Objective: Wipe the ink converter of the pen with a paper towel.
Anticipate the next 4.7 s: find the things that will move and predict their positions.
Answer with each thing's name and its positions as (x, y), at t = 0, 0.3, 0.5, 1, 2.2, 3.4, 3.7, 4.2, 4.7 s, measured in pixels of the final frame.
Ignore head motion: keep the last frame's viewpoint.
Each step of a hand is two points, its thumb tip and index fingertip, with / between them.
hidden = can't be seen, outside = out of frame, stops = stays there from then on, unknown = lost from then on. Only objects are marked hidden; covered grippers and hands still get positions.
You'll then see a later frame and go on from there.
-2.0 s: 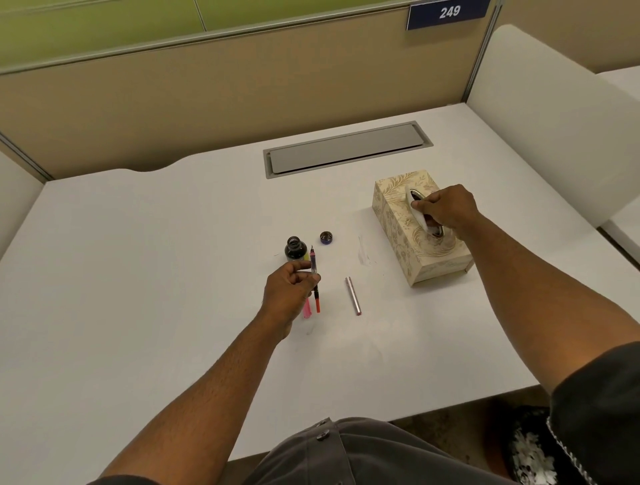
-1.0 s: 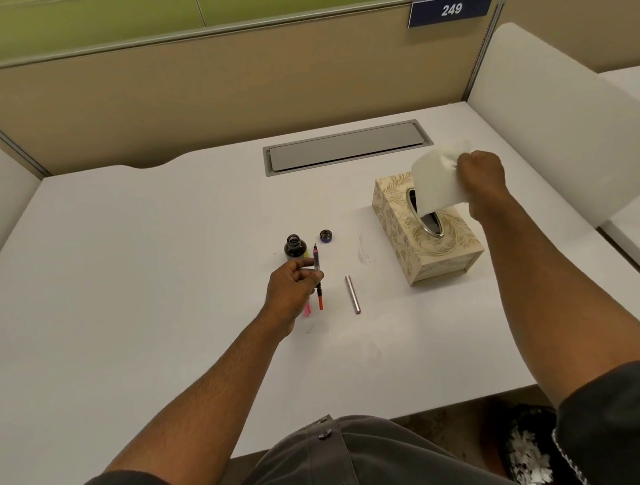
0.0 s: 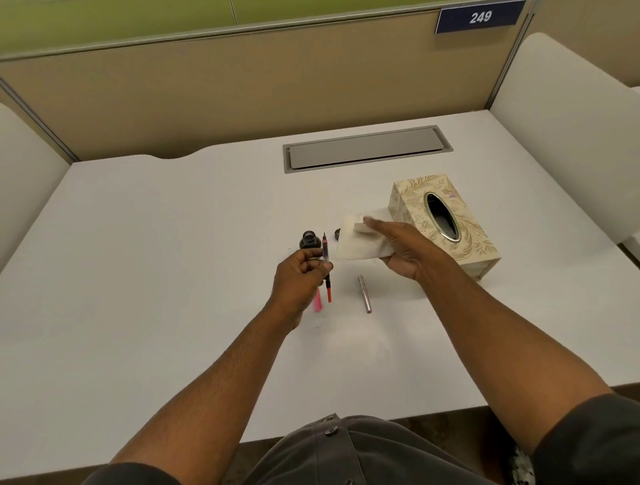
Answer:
white paper towel: (360, 238) (358, 244) (353, 247) (335, 244) (346, 248) (331, 248) (327, 250) (325, 249) (323, 247)
left hand: (329, 265)/(323, 252) (330, 263)/(324, 250) (334, 264)/(328, 249) (321, 273)/(323, 264) (319, 269)/(318, 256) (323, 276)/(323, 264) (319, 276)/(316, 268) (319, 271)/(324, 276) (322, 270)/(319, 270)
right hand: (362, 223)/(358, 228) (365, 249)/(359, 232) (356, 253)/(359, 235) (341, 260)/(330, 252) (345, 260)/(339, 241) (333, 243)/(337, 254) (325, 247)/(326, 256) (326, 246)/(333, 259) (325, 242)/(332, 252)

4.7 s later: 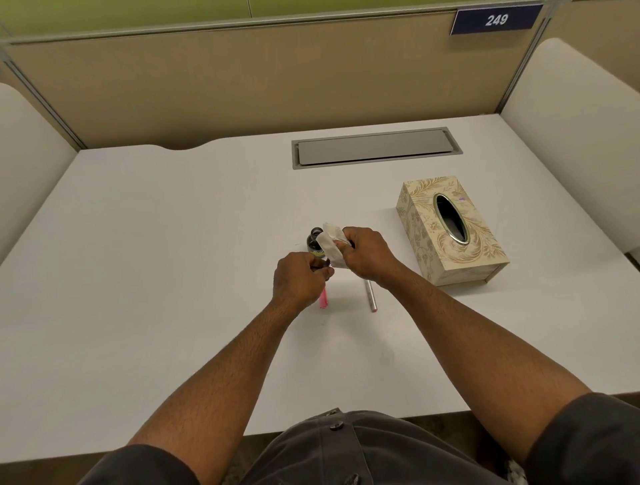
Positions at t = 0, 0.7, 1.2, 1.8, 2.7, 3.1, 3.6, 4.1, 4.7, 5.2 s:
white paper towel: (332, 244) (335, 246) (357, 225) (340, 248) (339, 249) (336, 249) (335, 248) (363, 230) (336, 252) (334, 253)
left hand: (330, 267)/(327, 267) (324, 267)/(316, 263) (322, 265)/(311, 265) (331, 263)/(316, 263) (330, 266)/(321, 264) (329, 266)/(334, 278) (325, 264)/(326, 275) (319, 266)/(323, 276) (314, 262)/(317, 261) (302, 282)/(309, 271)
right hand: (334, 239)/(340, 250) (342, 244)/(347, 255) (361, 222)/(359, 231) (337, 245)/(337, 237) (338, 243)/(334, 249) (336, 247)/(331, 254) (336, 247)/(334, 252) (367, 228)/(363, 234) (333, 253)/(326, 250) (334, 254)/(332, 253)

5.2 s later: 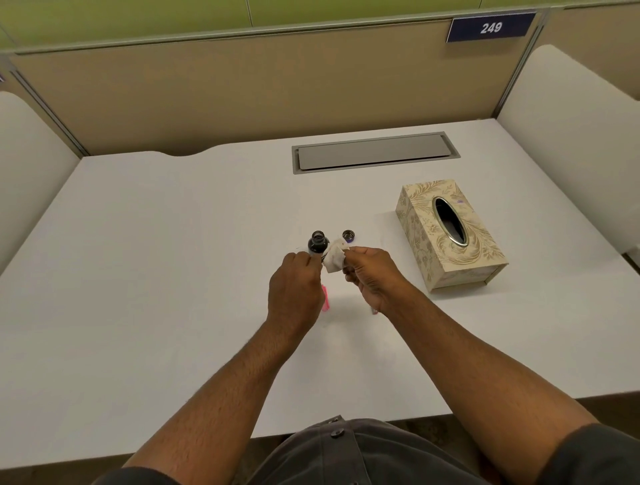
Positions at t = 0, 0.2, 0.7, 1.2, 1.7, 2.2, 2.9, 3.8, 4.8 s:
white paper towel: (335, 256) (334, 257) (336, 259) (338, 258) (345, 254) (351, 242) (352, 241) (337, 260) (337, 265)
pen nib section with ink converter: (323, 257) (322, 258) (322, 265) (322, 263) (313, 253) (307, 257) (316, 263) (310, 263) (323, 273)
left hand: (304, 285)/(311, 274) (306, 281)/(313, 269) (320, 267)/(318, 278) (310, 279)/(312, 278) (306, 261)/(305, 266) (309, 262)/(305, 266) (316, 263)/(318, 274) (315, 264)/(309, 268) (324, 278)/(319, 276)
right hand: (335, 257)/(333, 256) (333, 256)/(332, 259) (335, 260)/(333, 262) (336, 257)/(337, 260) (347, 250)/(342, 255) (347, 244)/(346, 237) (351, 246)/(353, 239) (340, 257)/(335, 251) (334, 256)/(332, 265)

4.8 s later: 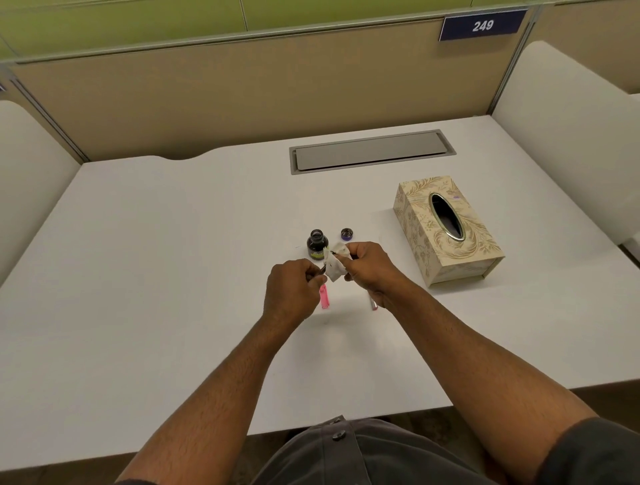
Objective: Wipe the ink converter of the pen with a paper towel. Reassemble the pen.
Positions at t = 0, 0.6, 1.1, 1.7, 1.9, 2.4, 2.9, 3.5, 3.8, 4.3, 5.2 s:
white paper towel: (336, 262) (338, 259) (349, 248) (352, 242) (347, 246) (335, 257) (338, 264) (340, 267) (342, 271) (308, 281) (292, 280)
pen nib section with ink converter: (322, 270) (321, 269) (319, 264) (318, 264) (318, 263) (317, 264) (311, 266) (307, 264) (315, 277) (307, 288) (289, 281)
silver pen barrel: (373, 302) (373, 302) (373, 302) (373, 302) (373, 302) hidden hidden hidden hidden hidden (363, 277)
left hand: (323, 274)/(319, 273) (326, 277)/(319, 269) (325, 268)/(318, 265) (321, 268)/(316, 268) (322, 268)/(316, 267) (300, 275)/(305, 275) (311, 272)/(306, 273) (310, 265)/(308, 272) (316, 263)/(324, 267) (310, 274)/(317, 279) (289, 264)/(298, 270)
right hand: (333, 253)/(331, 262) (339, 252)/(335, 249) (348, 243)/(349, 242) (348, 243)/(349, 233) (344, 249)/(342, 239) (329, 258)/(328, 252) (337, 267)/(331, 256) (338, 264)/(336, 257) (340, 271)/(343, 262) (320, 287)/(312, 276) (369, 283)/(376, 283)

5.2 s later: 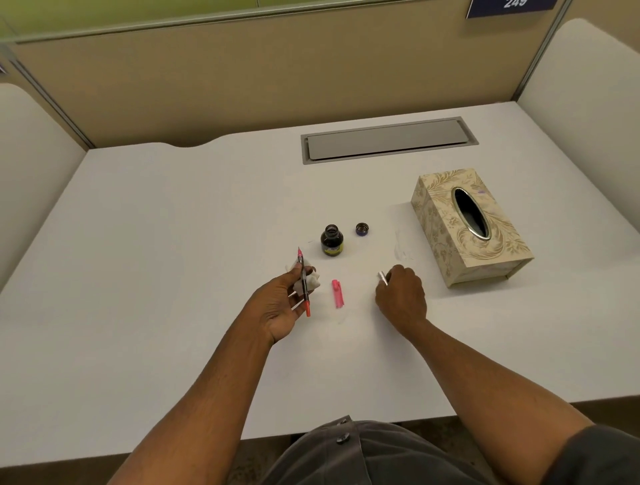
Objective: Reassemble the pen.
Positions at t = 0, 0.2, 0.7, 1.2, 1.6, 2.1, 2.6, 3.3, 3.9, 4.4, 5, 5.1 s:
white paper towel: (307, 280) (308, 275) (292, 257) (299, 271) (298, 274) (300, 262) (301, 261) (302, 258) (303, 257) (304, 258) stops
pen nib section with ink converter: (304, 281) (305, 275) (294, 261) (308, 271) (308, 270) (311, 263) (313, 263) (314, 261) stops
silver pen barrel: (383, 279) (355, 278) (325, 315) (324, 306) (326, 291) (323, 287) (327, 294) (329, 293) (331, 290) (325, 280) (332, 296) (328, 287)
left hand: (304, 263)/(313, 269) (304, 258)/(312, 263) (290, 245)/(296, 249) (309, 267)/(310, 266) (310, 268)/(308, 269) (313, 263)/(318, 263) (316, 263)/(320, 266) (317, 261)/(322, 264) (319, 259)/(322, 262) (318, 262)/(322, 263) (322, 260)/(328, 266) (321, 255)/(326, 264)
right hand: (385, 282)/(393, 281) (356, 280)/(358, 280) (314, 302)/(314, 304) (315, 289)/(314, 292) (316, 283)/(324, 283) (314, 285)/(315, 291) (323, 278)/(311, 293) (324, 275)/(312, 291) (328, 268)/(313, 288) (317, 274)/(316, 286) stops

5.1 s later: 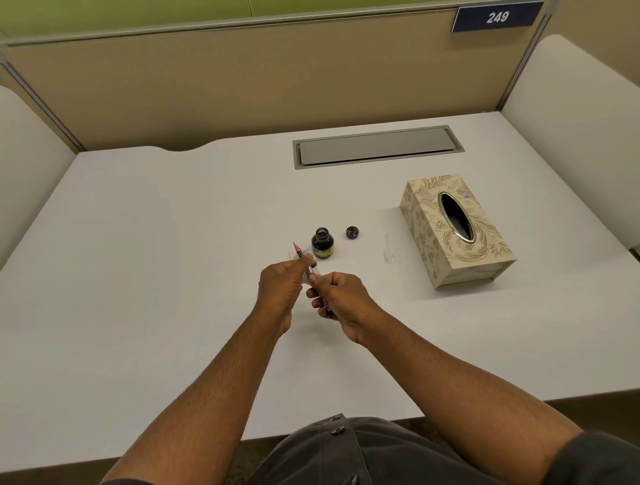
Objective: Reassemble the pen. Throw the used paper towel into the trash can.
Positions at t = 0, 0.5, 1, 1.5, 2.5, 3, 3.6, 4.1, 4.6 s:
white paper towel: (299, 258) (306, 262) (291, 259) (296, 286) (305, 280) (365, 307) (460, 390) outside outside
pen nib section with ink converter: (305, 260) (305, 266) (353, 264) (358, 277) (355, 279) (355, 279) (355, 279) (355, 279) hidden
silver pen barrel: (318, 287) (318, 303) (357, 291) (364, 292) (366, 306) (366, 306) (366, 306) (366, 306) hidden
left hand: (311, 257)/(317, 265) (311, 262)/(318, 268) (312, 278)/(294, 259) (300, 319)/(291, 290) (306, 294)/(311, 286) (361, 305)/(362, 296) (445, 391)/(467, 376) (588, 431)/(612, 391) outside
right hand: (309, 272)/(307, 285) (309, 282)/(304, 294) (351, 279)/(354, 280) (361, 293)/(367, 290) (360, 279)/(368, 276) (371, 311)/(372, 296) (475, 399)/(481, 391) outside outside

